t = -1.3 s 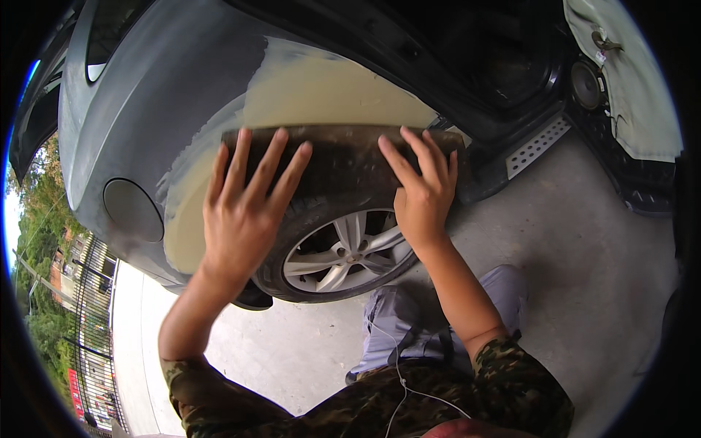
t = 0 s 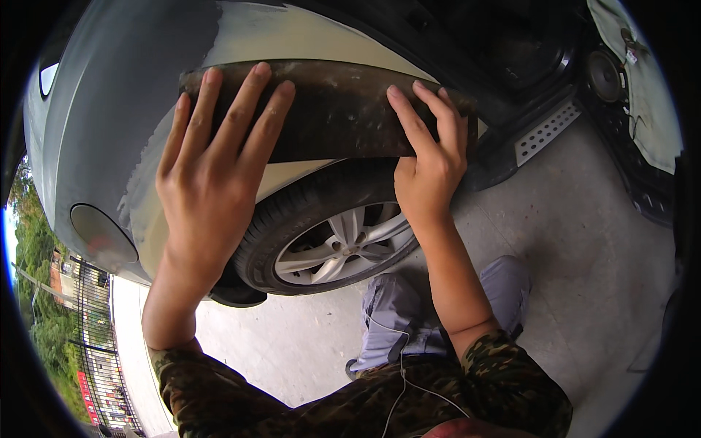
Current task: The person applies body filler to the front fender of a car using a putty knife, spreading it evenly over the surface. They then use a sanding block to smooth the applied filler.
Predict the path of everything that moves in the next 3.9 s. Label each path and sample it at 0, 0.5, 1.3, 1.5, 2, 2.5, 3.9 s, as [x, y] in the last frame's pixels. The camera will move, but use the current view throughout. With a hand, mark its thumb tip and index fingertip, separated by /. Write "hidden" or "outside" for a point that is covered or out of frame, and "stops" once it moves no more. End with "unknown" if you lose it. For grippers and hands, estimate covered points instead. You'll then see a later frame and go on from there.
long metal filler spreader: [329, 112] [331, 159] [351, 223] [364, 251] [393, 246] [460, 223] [496, 229]
left hand: [249, 129]/[279, 89] [266, 188]/[281, 155] [292, 267]/[307, 238] [288, 301]/[303, 276] [336, 278]/[362, 251] [393, 237]/[419, 217] [495, 248]/[497, 226]
right hand: [414, 144]/[386, 93] [407, 159]/[373, 132] [383, 218]/[365, 206] [383, 258]/[366, 244] [419, 248]/[401, 231] [469, 236]/[465, 219] [489, 382]/[482, 386]

